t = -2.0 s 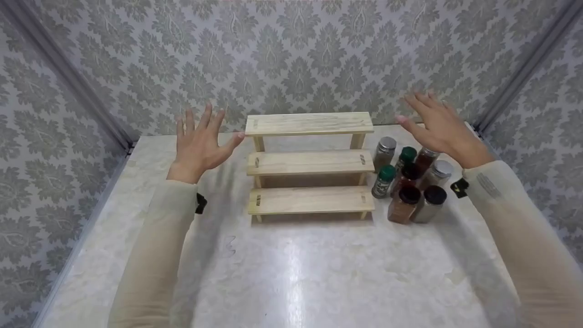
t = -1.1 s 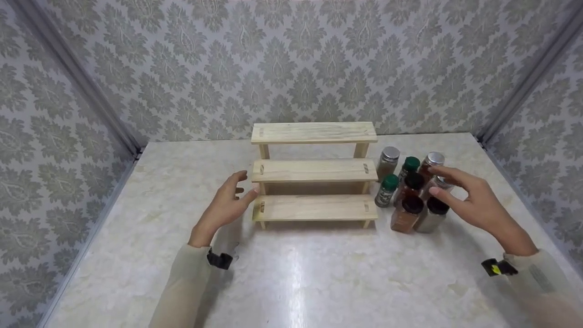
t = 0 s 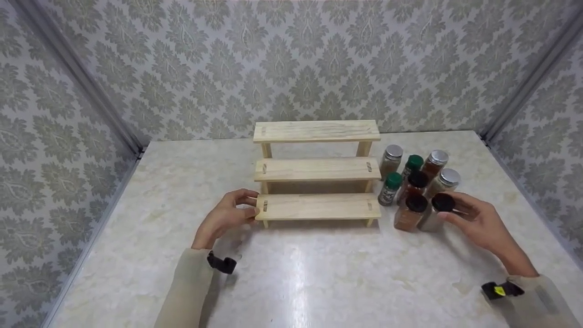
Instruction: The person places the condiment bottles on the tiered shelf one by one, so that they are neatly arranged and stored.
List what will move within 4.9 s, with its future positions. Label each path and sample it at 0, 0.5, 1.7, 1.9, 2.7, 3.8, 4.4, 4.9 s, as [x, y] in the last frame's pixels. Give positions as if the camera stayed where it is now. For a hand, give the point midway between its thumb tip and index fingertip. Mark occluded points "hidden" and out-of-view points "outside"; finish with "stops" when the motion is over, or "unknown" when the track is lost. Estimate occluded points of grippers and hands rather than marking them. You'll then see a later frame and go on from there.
black-capped jar of gray-green spice: [436, 212] [450, 194] [369, 127] [348, 119] [294, 111] [280, 113] stops
right hand: [434, 203] [448, 184] [364, 111] [341, 104] [283, 97] [271, 98] [323, 108] [377, 144]

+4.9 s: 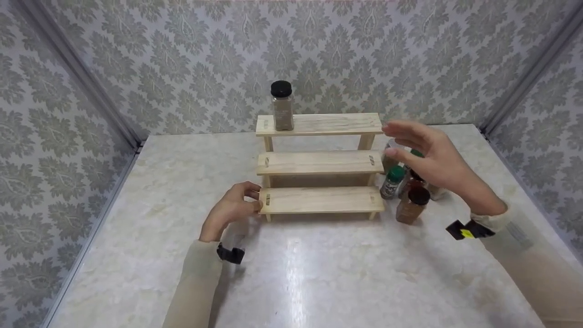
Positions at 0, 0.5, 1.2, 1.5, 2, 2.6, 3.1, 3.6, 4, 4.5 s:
black-capped jar of orange-brown spice: [413, 206] [413, 206] [411, 205] [411, 205] [413, 201] [409, 172] [376, 141] [335, 117] [317, 107] [307, 105]
right hand: [382, 137] [404, 164] [409, 191] [408, 194] [411, 188] [407, 155] [374, 124] [329, 100] [309, 90] [297, 88]

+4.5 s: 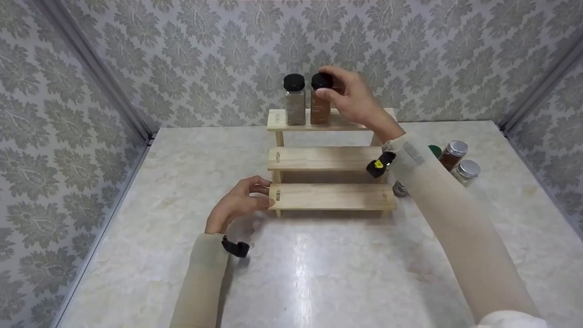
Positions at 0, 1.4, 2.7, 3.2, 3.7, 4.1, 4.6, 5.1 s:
silver-capped jar of pale yellow spice: [464, 174] [464, 174] [460, 180] [461, 180] [467, 178] [480, 164] [471, 136] [428, 110]
right hand: [311, 81] [409, 108] [460, 164] [456, 168] [464, 164] [474, 150] [465, 123] [419, 94]

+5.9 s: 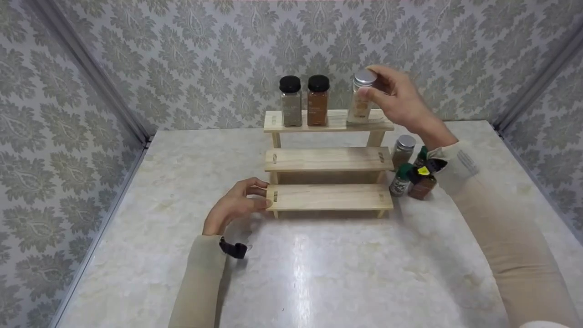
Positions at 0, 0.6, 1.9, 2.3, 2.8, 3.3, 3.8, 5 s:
silver-capped jar of pale yellow spice: [362, 97] [349, 99] stops
black-capped jar of dark red spice: [423, 185] [423, 185] [423, 185] [423, 185] [423, 185] [425, 180] [424, 181] [437, 138]
right hand: [352, 82] [340, 86] [392, 102] [413, 127] [425, 157] [422, 169] [421, 170] [434, 125]

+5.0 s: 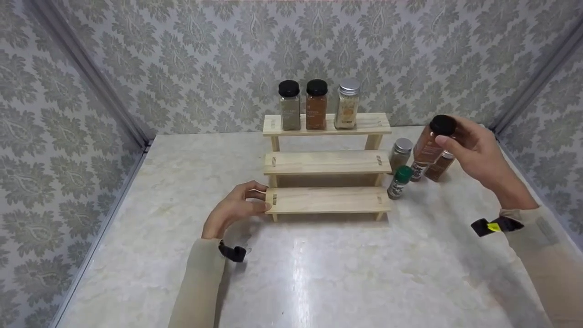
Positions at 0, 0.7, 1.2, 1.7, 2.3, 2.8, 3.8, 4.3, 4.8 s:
black-capped jar of dark red spice: [434, 140] [393, 107] [372, 104] stops
right hand: [431, 128] [388, 93] [366, 88] [365, 89] [385, 95] [402, 125] [400, 171] [393, 179] [398, 172]

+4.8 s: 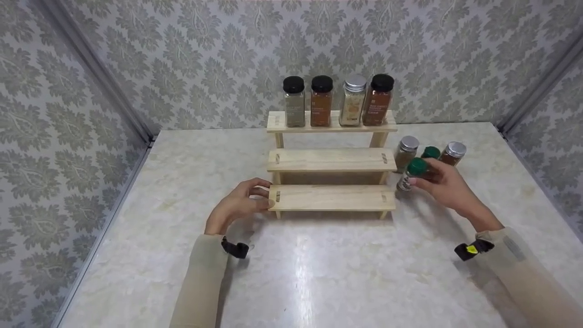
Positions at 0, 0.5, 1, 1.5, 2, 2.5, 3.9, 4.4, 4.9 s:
small green-capped spice bottle: [412, 175] [416, 161] [411, 155] [380, 152] [345, 146] [310, 142] [294, 144] stops
right hand: [403, 170] [409, 157] [402, 151] [372, 148] [337, 143] [302, 139] [287, 137] [318, 136] [372, 130]

